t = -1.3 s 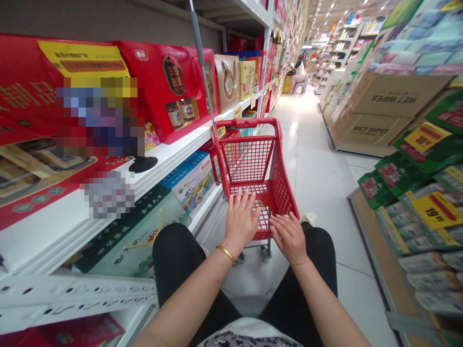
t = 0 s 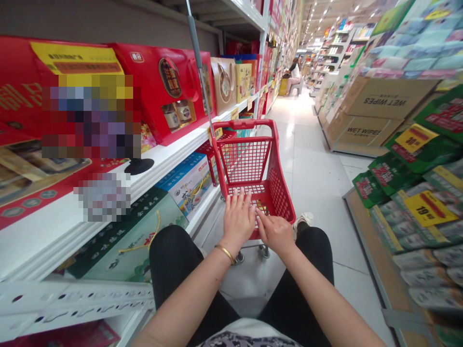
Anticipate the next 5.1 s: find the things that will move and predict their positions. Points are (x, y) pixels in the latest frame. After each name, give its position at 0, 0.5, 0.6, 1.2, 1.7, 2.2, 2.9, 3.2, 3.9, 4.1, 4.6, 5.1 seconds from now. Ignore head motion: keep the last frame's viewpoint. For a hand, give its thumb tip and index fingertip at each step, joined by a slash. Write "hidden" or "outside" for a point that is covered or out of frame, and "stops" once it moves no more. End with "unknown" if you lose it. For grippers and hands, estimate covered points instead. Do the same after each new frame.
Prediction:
left hand: (254, 207)/(252, 192) (267, 213)/(264, 196) (268, 214)/(265, 197) (269, 217)/(265, 198) (272, 224)/(258, 199) (266, 216)/(260, 198) (260, 216)/(259, 201) (261, 217)/(259, 202) (259, 216)/(258, 201) (259, 217)/(257, 201) stops
right hand: (261, 221)/(257, 209) (269, 221)/(266, 206) (273, 220)/(269, 205) (282, 216)/(278, 203) (278, 218)/(273, 206) (277, 217)/(273, 205) (267, 220)/(262, 209) (269, 221)/(264, 208) (262, 221)/(257, 210) (264, 221)/(260, 209) (266, 220)/(262, 215) (272, 220)/(264, 204)

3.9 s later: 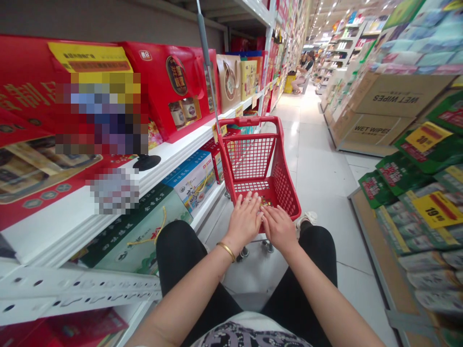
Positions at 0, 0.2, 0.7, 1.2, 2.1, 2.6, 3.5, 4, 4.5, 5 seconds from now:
right hand: (266, 219)/(261, 208) (268, 219)/(264, 206) (270, 218)/(266, 213) (276, 218)/(269, 202) (268, 219)/(265, 206) (272, 216)/(269, 205) (268, 218)/(265, 216) (281, 210)/(286, 196) (275, 215)/(271, 202) (276, 213)/(275, 199)

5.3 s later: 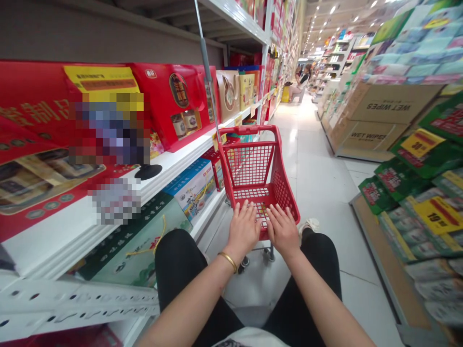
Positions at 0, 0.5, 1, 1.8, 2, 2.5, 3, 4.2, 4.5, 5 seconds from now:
small red shopping cart: (254, 187) (253, 186) (254, 185) (255, 186) (255, 186) (255, 186) (255, 185) (249, 192) (248, 197) (247, 200)
left hand: (262, 219)/(258, 208) (260, 219)/(257, 208) (261, 219)/(258, 209) (262, 219)/(259, 209) (263, 219)/(260, 206) (264, 219)/(261, 205) (262, 218)/(260, 205) (235, 228)/(244, 220) (223, 232)/(236, 225) (217, 233)/(227, 218)
right hand: (269, 222)/(266, 209) (265, 223)/(260, 212) (268, 222)/(263, 212) (275, 221)/(271, 210) (273, 220)/(271, 208) (271, 221)/(269, 210) (276, 220)/(274, 209) (259, 234)/(254, 225) (249, 240)/(245, 232) (232, 246)/(230, 238)

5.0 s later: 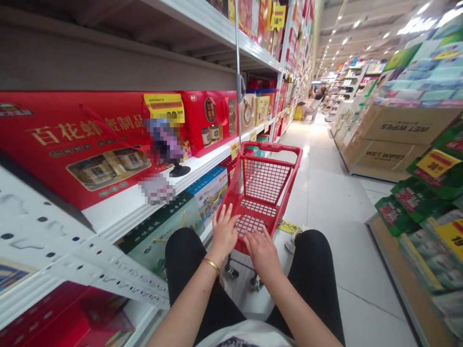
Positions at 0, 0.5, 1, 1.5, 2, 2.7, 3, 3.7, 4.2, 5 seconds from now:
small red shopping cart: (260, 201) (258, 201) (254, 199) (253, 199) (253, 199) (249, 198) (250, 198) stops
left hand: (232, 228)/(241, 216) (224, 224)/(232, 211) (243, 242)/(249, 229) (265, 242)/(250, 219) (268, 241)/(250, 219) (265, 244)/(248, 222) (265, 241)/(250, 221) (266, 243)/(252, 222) (265, 242)/(252, 221) (270, 246)/(249, 216)
right hand: (246, 240)/(244, 233) (257, 220)/(254, 219) (261, 211)/(260, 211) (248, 221)/(246, 208) (259, 212)/(251, 210) (255, 217)/(250, 205) (266, 212)/(271, 197) (269, 218)/(277, 205) (258, 226)/(261, 213) (254, 222)/(248, 208)

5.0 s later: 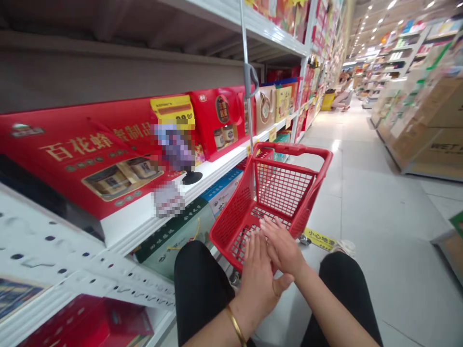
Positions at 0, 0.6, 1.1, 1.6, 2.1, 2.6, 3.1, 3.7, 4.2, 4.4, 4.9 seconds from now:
small red shopping cart: (271, 209) (267, 208) (266, 207) (270, 209) (271, 208) (269, 207) (271, 207) (267, 208) (261, 207) (263, 206) (267, 209)
left hand: (293, 278)/(265, 233) (286, 268)/(253, 227) (287, 261)/(253, 226) (289, 263)/(259, 225) (293, 270)/(259, 228) (285, 261)/(260, 227) (286, 266)/(265, 228) (289, 275)/(261, 227) (284, 272)/(260, 228) (285, 276)/(262, 232) (268, 263)/(259, 229)
right hand: (272, 242)/(264, 227) (272, 236)/(261, 221) (267, 239)/(258, 226) (269, 244)/(261, 229) (282, 246)/(271, 234) (276, 245)/(280, 228) (274, 244)/(281, 228) (271, 250)/(270, 235) (265, 246)/(261, 231) (271, 236)/(267, 220) (276, 239)/(265, 232)

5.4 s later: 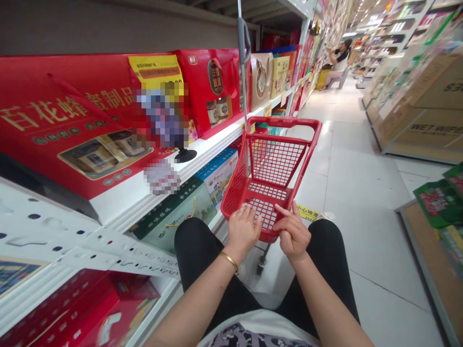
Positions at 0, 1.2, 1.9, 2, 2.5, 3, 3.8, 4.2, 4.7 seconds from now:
small red shopping cart: (268, 183) (282, 179) stops
left hand: (260, 216)/(257, 208) (283, 212)/(276, 201) (283, 212)/(279, 198) (279, 211)/(275, 198) stops
right hand: (283, 227)/(273, 231) (293, 219)/(285, 206) (286, 214)/(283, 203) (284, 216)/(280, 205) (282, 215)/(279, 203) (282, 214)/(279, 204) (302, 218)/(298, 209) (286, 216)/(283, 209) (286, 214)/(283, 208)

